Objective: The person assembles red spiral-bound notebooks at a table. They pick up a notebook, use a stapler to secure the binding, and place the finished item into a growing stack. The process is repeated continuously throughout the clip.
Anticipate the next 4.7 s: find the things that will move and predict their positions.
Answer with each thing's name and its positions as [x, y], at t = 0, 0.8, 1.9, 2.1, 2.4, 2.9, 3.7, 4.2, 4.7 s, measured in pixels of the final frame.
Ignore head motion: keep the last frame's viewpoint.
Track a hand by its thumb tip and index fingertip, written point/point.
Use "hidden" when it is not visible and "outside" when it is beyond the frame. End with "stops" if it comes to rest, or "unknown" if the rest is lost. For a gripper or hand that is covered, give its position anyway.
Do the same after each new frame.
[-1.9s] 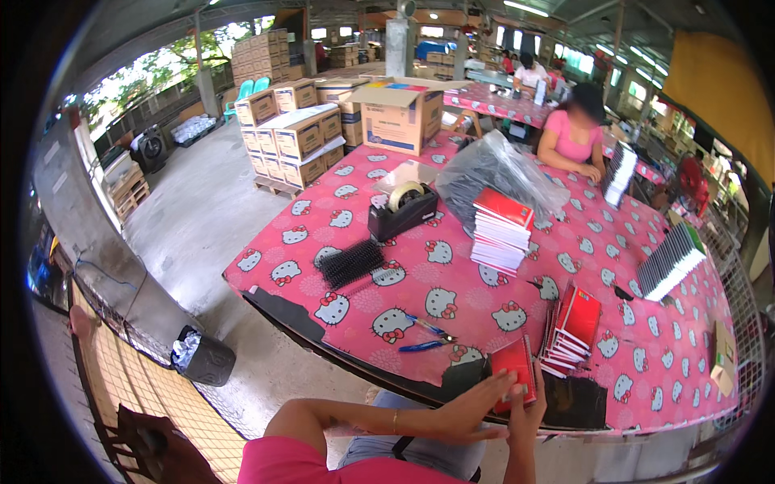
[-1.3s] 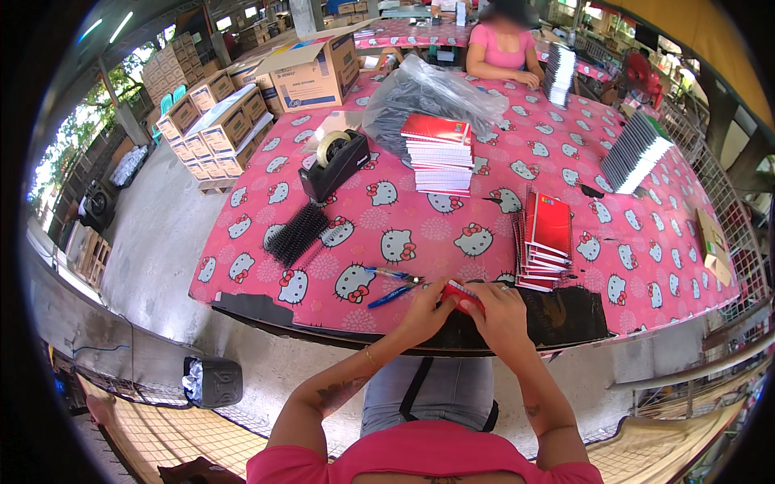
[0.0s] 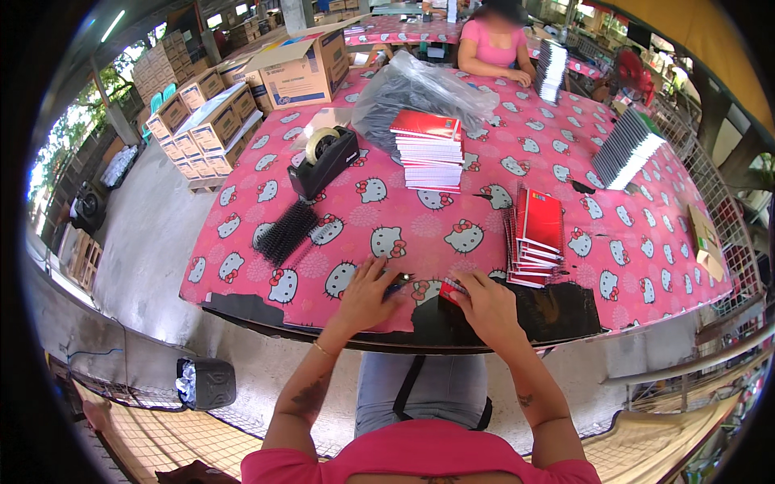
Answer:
red spiral notebook: [455, 294] [459, 297] [532, 219] [534, 222] [509, 241] [503, 332] hidden hidden hidden
stack of red spiral-bound notebooks: [535, 240] [535, 240] [535, 240] [537, 257] [520, 256] [546, 313] [547, 321] [543, 319] [543, 326]
blue-handled pliers: [395, 284] [428, 290] [374, 269] stops
left hand: [402, 286]/[403, 266] [430, 298]/[432, 281] [532, 216]/[527, 216] [530, 221]/[524, 210] [488, 225]/[504, 226] [475, 306]/[502, 270] [520, 265]/[547, 301] [568, 258]/[573, 231] [571, 314]/[581, 273]
right hand: [456, 292]/[458, 279] [465, 288]/[467, 277] [552, 210]/[541, 224] [544, 220]/[540, 219] [499, 249]/[527, 223] [494, 341]/[572, 326] [486, 341]/[566, 334] [479, 344]/[570, 338] [486, 341]/[566, 338]

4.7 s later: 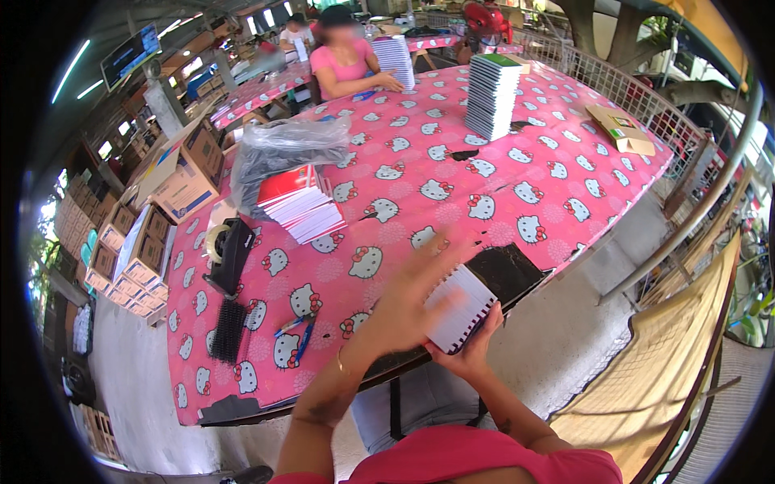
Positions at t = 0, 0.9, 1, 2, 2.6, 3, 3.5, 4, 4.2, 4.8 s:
stack of red spiral-bound notebooks: [459, 310] [429, 242] [430, 242] [426, 233] stops
red spiral notebook: [287, 184] [287, 184] [287, 184] [287, 184] [276, 191] [272, 192] [249, 195] [352, 292] [347, 288] [330, 278]
left hand: [461, 292]/[459, 245] [409, 222]/[415, 225] [409, 220]/[417, 222] [301, 206]/[290, 185] [260, 204]/[264, 207] [257, 207]/[258, 210] [239, 206]/[238, 209] [340, 298]/[321, 277] [334, 295]/[317, 277] [329, 300]/[329, 282]
right hand: [427, 345]/[497, 304] [427, 200]/[429, 216] [430, 196]/[429, 215] [382, 269]/[376, 243] [288, 221]/[304, 190] [293, 222]/[301, 187] [290, 214]/[304, 176] [368, 288]/[368, 269] [363, 285]/[362, 267] [355, 277]/[359, 245]

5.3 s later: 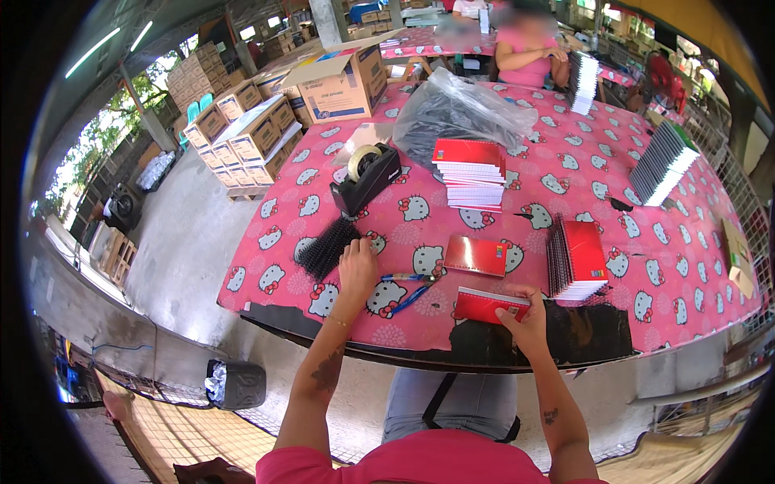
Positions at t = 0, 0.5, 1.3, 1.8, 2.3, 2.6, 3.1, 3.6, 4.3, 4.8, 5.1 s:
red spiral notebook: [490, 306] [485, 312] [484, 313] [486, 313] [487, 318] [488, 322] [484, 331] [493, 319] [469, 319] [487, 328] [490, 329]
black spiral binding coil: hidden [428, 295] [441, 296] [456, 289] [466, 293] [475, 301] [484, 314] [489, 312] [472, 311] [491, 319] [498, 319]
left hand: [374, 251]/[370, 246] [436, 296]/[436, 285] [446, 302]/[445, 294] [469, 311]/[460, 276] [468, 316]/[461, 283] [479, 324]/[464, 277] [491, 333]/[479, 284] [498, 344]/[491, 294] [495, 355]/[497, 315] [493, 324]/[499, 315] [494, 326]/[500, 316]
right hand: [504, 304]/[511, 296] [492, 317]/[493, 304] [492, 318]/[492, 307] [493, 320]/[492, 305] [495, 320]/[495, 305] [493, 325]/[494, 308] [489, 328]/[488, 311] [484, 326]/[482, 307] [484, 330]/[482, 314] [501, 329]/[502, 313] [510, 327]/[506, 320]

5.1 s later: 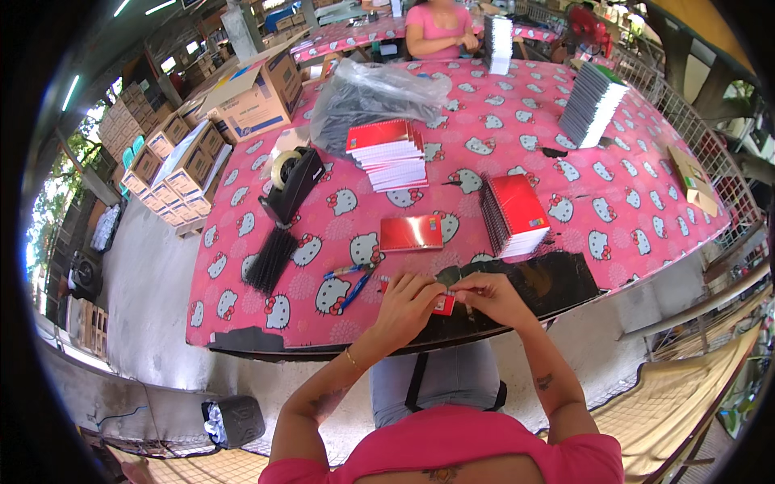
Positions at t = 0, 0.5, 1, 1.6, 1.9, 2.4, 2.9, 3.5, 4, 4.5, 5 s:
red spiral notebook: [438, 302] [444, 304] [450, 258] [512, 199] [518, 201] stops
red spiral notebook: [411, 234] [411, 234] [411, 234] [413, 233] [422, 247] [433, 252] [435, 291] stops
black spiral binding coil: [446, 290] [452, 293] [474, 250] [495, 206] stops
black spiral binding coil: hidden hidden hidden hidden hidden hidden hidden hidden [226, 233] [393, 279] [400, 273]
left hand: [441, 299]/[443, 287] [442, 300]/[449, 287] [461, 282]/[464, 263] [418, 249]/[418, 233] [423, 241]/[421, 234] [426, 251]/[431, 240] [288, 256]/[282, 250] [294, 252]/[292, 248] [236, 235]/[232, 224] [388, 293]/[388, 281] [387, 289]/[388, 277]
right hand: [458, 296]/[453, 290] [461, 299]/[461, 294] [467, 287]/[479, 257] [523, 197]/[536, 180] [474, 257]/[476, 220] [450, 265]/[464, 229] [448, 293]/[452, 279] [449, 291]/[453, 266] [448, 295]/[445, 281] stops

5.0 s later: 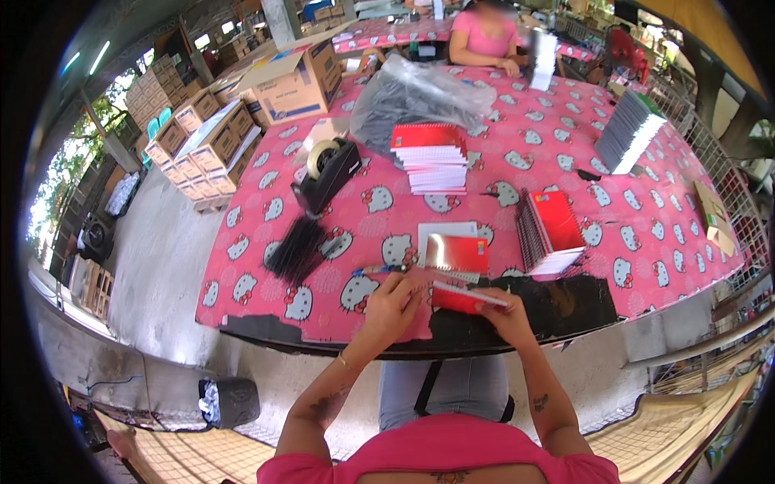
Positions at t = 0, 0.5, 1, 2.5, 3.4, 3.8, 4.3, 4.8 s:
red spiral notebook: [469, 300] [465, 309] [466, 310] [482, 304] [482, 308] [484, 312] [581, 210] [555, 218]
black spiral binding coil: [431, 278] [440, 286] [452, 281] [478, 296] [488, 299] [488, 300] [553, 213] [533, 219]
left hand: [416, 293]/[419, 281] [433, 305]/[437, 290] [458, 309]/[436, 263] [484, 322]/[483, 288] [478, 307]/[481, 297] [480, 307]/[484, 296] [555, 231]/[568, 225] [537, 243]/[548, 234]
right hand: [477, 307]/[472, 293] [477, 312]/[471, 299] [470, 311]/[470, 293] [474, 310]/[471, 292] [499, 308]/[497, 301] [493, 302]/[499, 296] [629, 227]/[600, 206] [567, 231]/[575, 218]

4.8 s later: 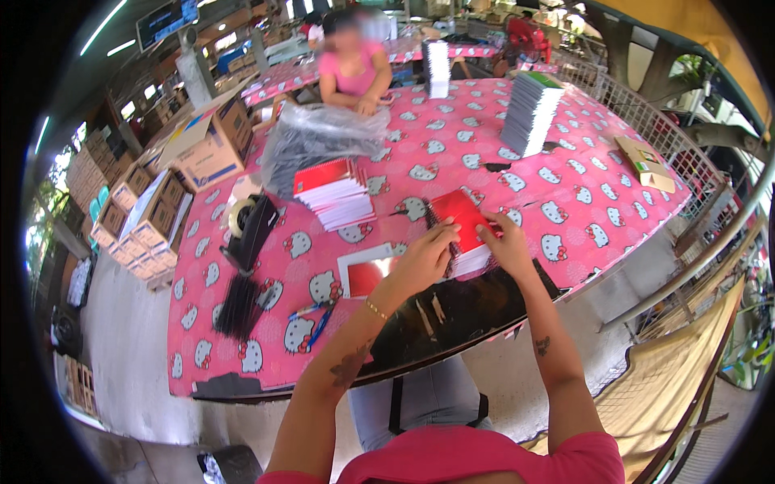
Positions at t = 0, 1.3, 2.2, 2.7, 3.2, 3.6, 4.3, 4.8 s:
red spiral notebook: [369, 275] [384, 333] [377, 316] [370, 296] [372, 310] stops
left hand: [450, 248]/[458, 236] [382, 342]/[378, 318] [375, 333]/[364, 305] [373, 302]/[370, 276] [351, 314]/[347, 293] [263, 305]/[258, 290] [343, 316]/[342, 305] [345, 307]/[343, 302]
right hand: [480, 228]/[486, 213] [421, 324]/[416, 306] [407, 312]/[413, 292] [391, 299]/[407, 266] [404, 307]/[409, 294] [404, 310]/[402, 299] [402, 314]/[395, 304] [402, 316]/[395, 305]

